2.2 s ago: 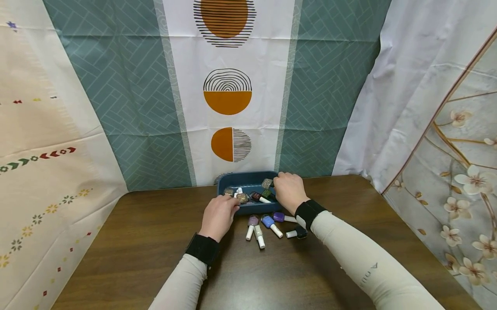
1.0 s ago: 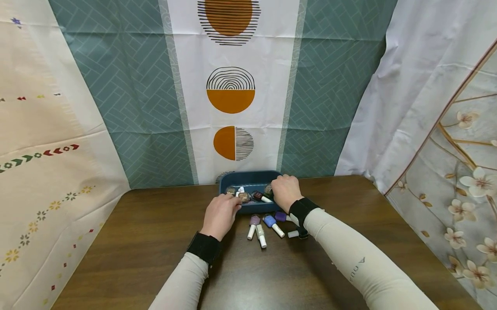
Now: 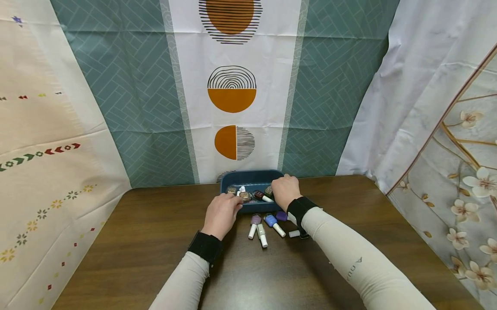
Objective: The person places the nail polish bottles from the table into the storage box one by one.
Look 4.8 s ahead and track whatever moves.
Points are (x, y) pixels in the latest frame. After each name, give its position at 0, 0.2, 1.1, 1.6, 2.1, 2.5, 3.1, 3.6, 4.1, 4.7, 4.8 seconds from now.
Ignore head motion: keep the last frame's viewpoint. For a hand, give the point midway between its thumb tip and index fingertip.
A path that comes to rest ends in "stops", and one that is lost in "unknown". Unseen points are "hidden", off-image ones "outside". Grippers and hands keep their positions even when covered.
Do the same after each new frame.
right hand: (276, 192) (276, 192) (269, 190) (273, 201) (281, 215) (283, 224) (288, 233) (294, 236) (297, 234) stops

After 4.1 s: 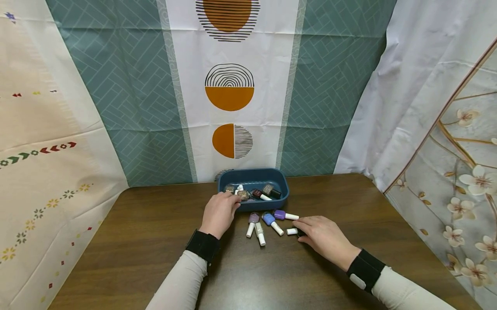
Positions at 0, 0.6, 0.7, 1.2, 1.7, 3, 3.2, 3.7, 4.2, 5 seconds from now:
black nail polish bottle with white cap: (297, 232) (297, 231) (297, 231) (297, 232) (297, 231) (291, 206) (289, 203) (283, 193) (275, 189) (270, 193)
right hand: (295, 233) (297, 232) (297, 233) (296, 233) (295, 232) (291, 209) (288, 205) (282, 194) (274, 191) (269, 194)

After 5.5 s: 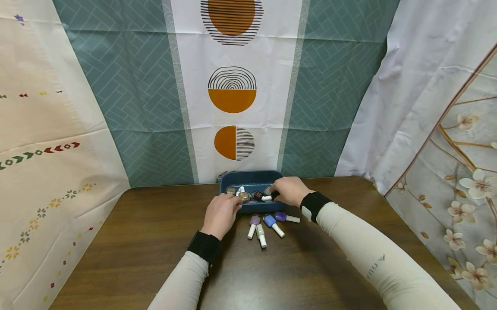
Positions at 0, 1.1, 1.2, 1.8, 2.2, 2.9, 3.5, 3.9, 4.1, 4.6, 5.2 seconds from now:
right hand: (271, 198) (271, 200) (271, 201) (271, 201) (272, 196) (274, 202) (278, 214) (281, 221) (282, 223) (287, 220) (290, 220)

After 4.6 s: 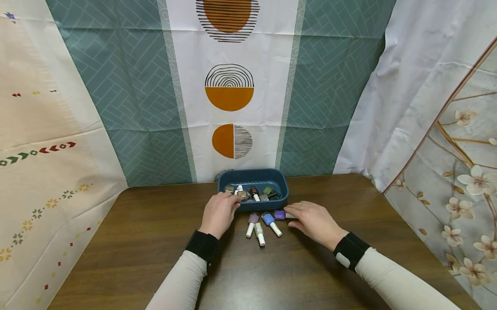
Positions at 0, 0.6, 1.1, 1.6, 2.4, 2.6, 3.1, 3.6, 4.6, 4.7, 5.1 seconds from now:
deep purple nail polish bottle: (283, 214) (283, 215) (283, 215) (283, 216) (287, 219) (288, 219) (292, 222) (293, 219) (280, 201) (279, 199) (274, 192)
right hand: (285, 218) (288, 218) (288, 220) (288, 220) (293, 222) (295, 222) (299, 225) (298, 222) (285, 204) (284, 202) (279, 196)

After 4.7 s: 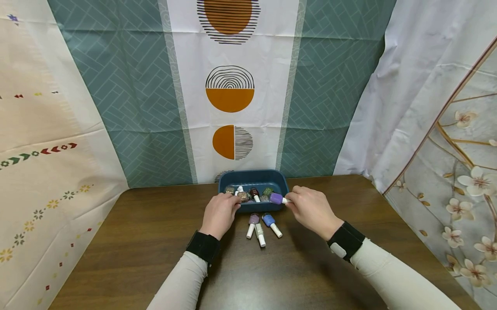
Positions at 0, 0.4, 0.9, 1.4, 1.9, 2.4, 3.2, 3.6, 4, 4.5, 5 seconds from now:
deep purple nail polish bottle: (280, 200) (274, 193) (271, 191) stops
right hand: (285, 203) (279, 197) (277, 194) (275, 194) (274, 195) (273, 196) (272, 196) (271, 192) (268, 188) (269, 196) (270, 206)

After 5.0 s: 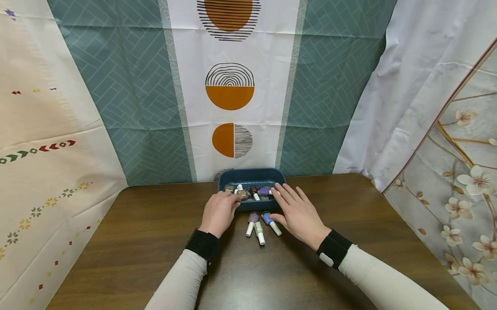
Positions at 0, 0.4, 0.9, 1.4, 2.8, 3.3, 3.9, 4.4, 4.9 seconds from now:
right hand: (269, 204) (270, 212) (270, 218) (272, 223) (276, 227) (278, 227) (281, 226) (284, 227) (286, 227)

